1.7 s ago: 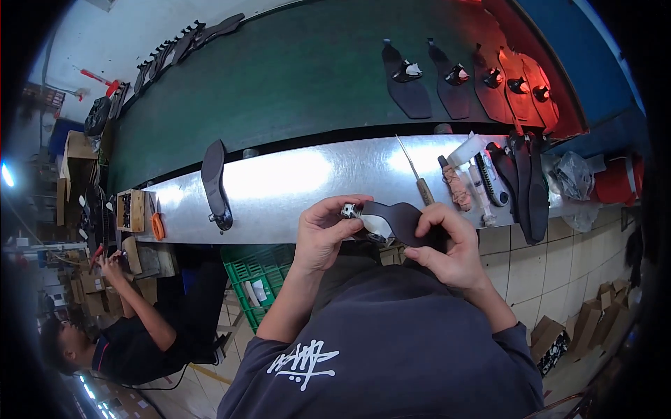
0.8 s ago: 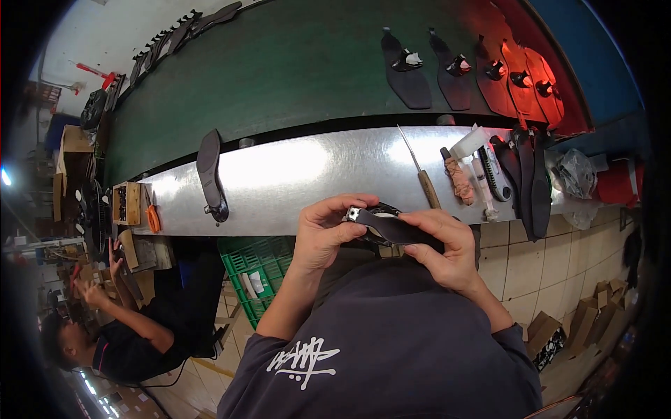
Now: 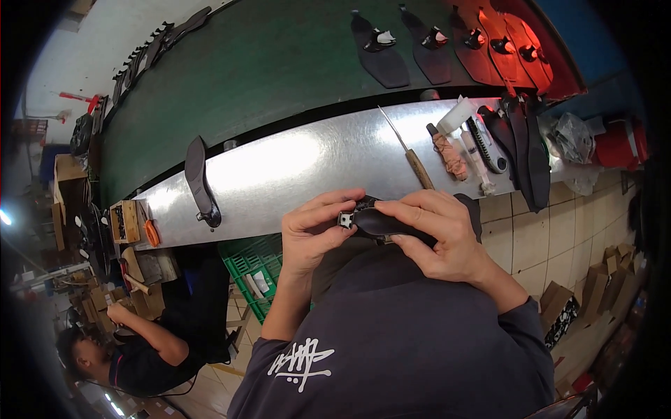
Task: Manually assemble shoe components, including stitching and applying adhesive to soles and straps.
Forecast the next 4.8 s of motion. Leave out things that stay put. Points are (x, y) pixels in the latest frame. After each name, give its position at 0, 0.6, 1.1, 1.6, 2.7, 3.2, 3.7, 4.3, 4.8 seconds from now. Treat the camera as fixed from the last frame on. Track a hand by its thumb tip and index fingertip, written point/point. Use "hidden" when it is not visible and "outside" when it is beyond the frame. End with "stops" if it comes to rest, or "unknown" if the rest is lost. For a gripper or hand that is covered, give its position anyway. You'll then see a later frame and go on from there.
black shoe sole: (398, 225) (400, 227) (410, 218) (450, 206) (430, 219) (430, 220) (437, 222) (430, 200) (325, 153)
black and white shoe heel: (359, 217) (365, 220) (371, 211) (370, 208) (361, 219) (361, 226) (359, 232) (326, 217) (304, 208)
left hand: (350, 231)/(351, 201) (348, 237)/(358, 210) (354, 223)/(366, 195) (360, 219)/(366, 189) (348, 205)/(361, 181) (361, 216)/(373, 200) (369, 219)/(368, 213) (347, 221)/(340, 218) (292, 199)/(301, 184)
right hand: (405, 238)/(387, 206) (398, 238)/(386, 210) (400, 227)/(389, 200) (398, 228)/(385, 220) (392, 241)/(386, 228) (391, 228)/(401, 220) (390, 228)/(393, 214) (379, 222)/(380, 205) (407, 150)/(400, 130)

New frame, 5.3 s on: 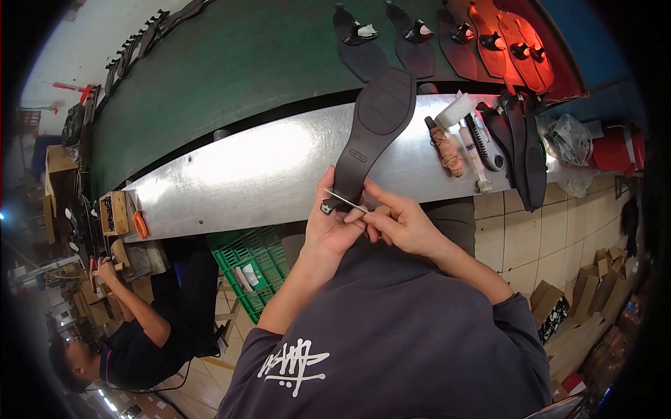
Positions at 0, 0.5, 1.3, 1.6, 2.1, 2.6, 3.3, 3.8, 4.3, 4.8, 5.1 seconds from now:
black shoe sole: (372, 133) (382, 140) (392, 145) (375, 139) (320, 139) (335, 140) (351, 142) (195, 165) (193, 173) stops
black and white shoe heel: (334, 204) (337, 201) (336, 206) (333, 194) (345, 200) (346, 204) (354, 201) (204, 210) (196, 217) stops
thin blade tool with wooden handle: (368, 213) (374, 214) (366, 211) (353, 243) (367, 202) (361, 230) (365, 209) (405, 137) (392, 122) hidden hidden
black shoe sole: (360, 48) (360, 48) (360, 48) (360, 48) (360, 48) (360, 48) (360, 48) (360, 48) (360, 48) (257, 65) (199, 311)
black and white shoe heel: (362, 34) (362, 34) (362, 34) (362, 34) (362, 34) (362, 34) (362, 34) (362, 34) (337, 24) (282, 50) (198, 274)
left hand: (330, 169)/(345, 177) (313, 166)/(339, 176) (293, 166)/(338, 181) (292, 157)/(335, 172) (288, 160)/(342, 167) (302, 157)/(347, 173) (346, 172)/(352, 179) (185, 178)/(180, 172) (343, 42)/(332, 34) (325, 49)/(314, 40) (256, 196)/(244, 190)
right hand: (372, 218)/(360, 182) (378, 216)/(366, 186) (368, 219)/(368, 213) (361, 245)/(363, 240) (370, 210)/(379, 212) (363, 238)/(373, 237) (353, 210)/(343, 191) (404, 144)/(398, 123) (402, 144)/(392, 121) (378, 142)/(364, 120) (294, 103)/(281, 92)

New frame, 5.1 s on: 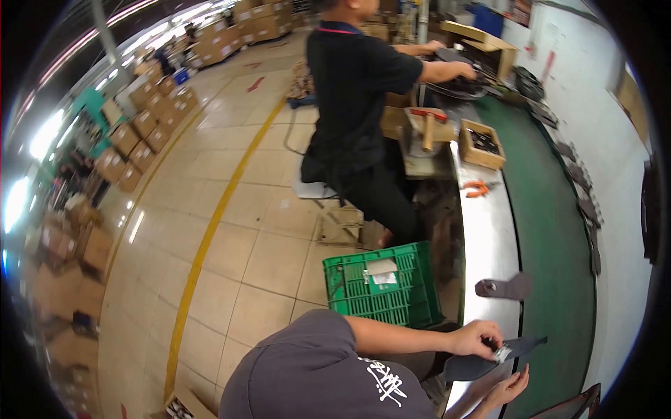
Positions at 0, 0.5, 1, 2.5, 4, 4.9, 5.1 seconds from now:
black shoe sole: (488, 359) (475, 362) (471, 367) (470, 405) (482, 383) (483, 398) (501, 414)
black and white shoe heel: (497, 351) (475, 347) (476, 353) (483, 390) (493, 367) (491, 385) (488, 384)
left hand: (490, 360)/(496, 351) (464, 363)/(471, 352) (466, 370)/(473, 356) (474, 397)/(484, 388) (487, 370)/(490, 366) (485, 385)/(489, 382) (487, 379)/(493, 377)
right hand: (519, 376)/(528, 367) (502, 353)/(511, 351) (499, 355)/(506, 357) (506, 356)/(518, 347) (515, 371)/(519, 366) (519, 400)/(518, 378) (533, 410)/(533, 392)

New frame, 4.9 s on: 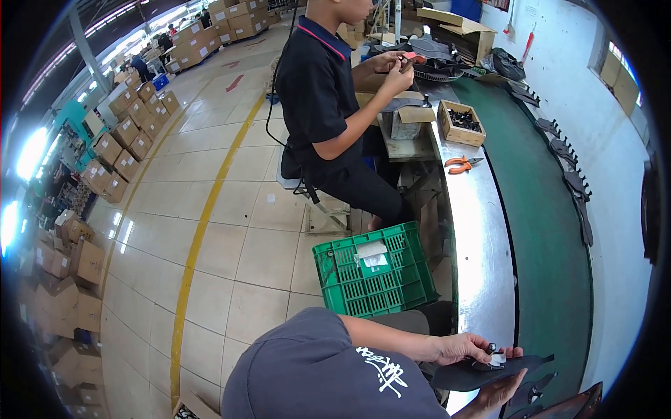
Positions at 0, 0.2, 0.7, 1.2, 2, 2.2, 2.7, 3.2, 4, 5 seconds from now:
black shoe sole: (488, 372) (508, 387) (494, 397) (484, 404) (472, 403) (471, 404) (471, 405) (466, 408) (464, 412) (452, 413)
black and white shoe heel: (494, 357) (491, 357) (483, 353) (477, 361) (477, 379) (477, 380) (480, 382) (475, 388) (471, 392) (464, 388)
left hand: (488, 359)/(492, 356) (489, 352)/(496, 350) (488, 353)/(497, 345) (478, 361)/(488, 355) (470, 380)/(483, 374) (471, 380)/(483, 374) (467, 381)/(483, 377) (462, 381)/(479, 383) (463, 384)/(480, 388) (458, 385)/(472, 385)
right hand: (525, 372)/(521, 349) (540, 381)/(538, 362) (520, 386)/(512, 380) (475, 404)/(496, 396) (462, 411)/(485, 401) (461, 411)/(482, 400) (462, 411)/(487, 400) (459, 412)/(484, 401) (461, 408)/(479, 399) (445, 404)/(457, 401)

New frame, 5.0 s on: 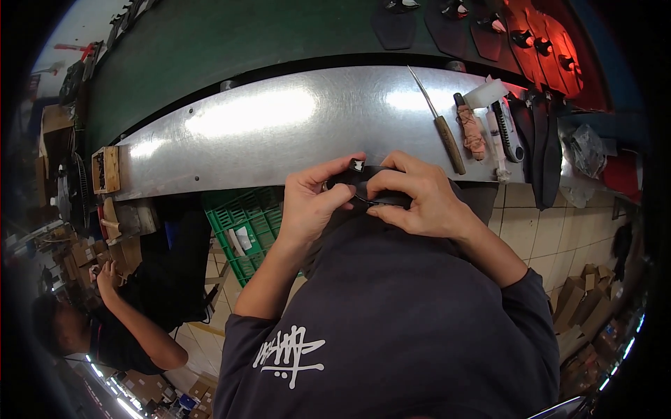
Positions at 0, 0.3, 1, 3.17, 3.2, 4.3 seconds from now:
black shoe sole: (404, 193) (402, 193) (403, 197) hidden hidden (408, 11)
black and white shoe heel: (356, 178) (353, 176) (346, 191) hidden hidden hidden
left hand: (350, 188)/(357, 157) (346, 185)/(353, 154) (341, 177)/(360, 164) (251, 51)/(258, 54) (256, 48)/(263, 52) (357, 63)/(372, 68)
right hand: (381, 211)/(377, 194) (380, 205)/(377, 193) (384, 196)/(393, 185) (390, 105)/(395, 97) (387, 107)/(392, 99) (418, 147)/(432, 91)

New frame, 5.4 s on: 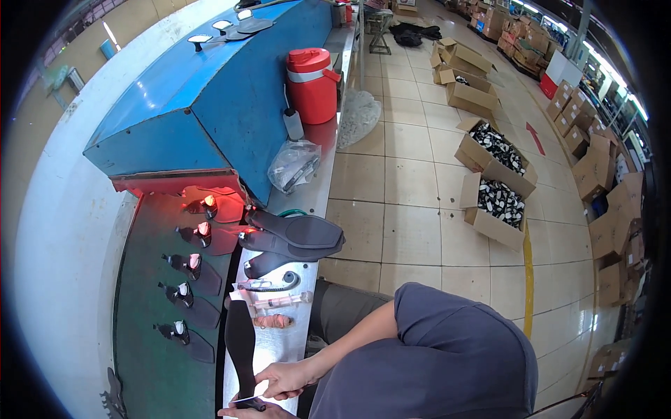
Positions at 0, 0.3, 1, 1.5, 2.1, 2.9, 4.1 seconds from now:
thin blade tool with wooden handle: (262, 396) (257, 385) (270, 403) (265, 395) (280, 404) (268, 399) (276, 389)
black shoe sole: (241, 351) (245, 355) (245, 367) (205, 402) (217, 390) (231, 385) (235, 418)
black and white shoe heel: (250, 404) (253, 412) (253, 413) (261, 406) (272, 408) (272, 401) (269, 386)
left hand: (217, 412)/(242, 405) (236, 412)/(235, 408) outside/(244, 405) outside/(240, 398) (230, 411)/(251, 398) (244, 399)/(253, 381) (270, 398)/(247, 391)
right hand: (266, 397)/(253, 391) (255, 386)/(269, 392) (280, 405)/(275, 404) (271, 397)/(271, 394) (292, 408)/(291, 406) (271, 402)/(254, 403) (275, 390)/(259, 385)

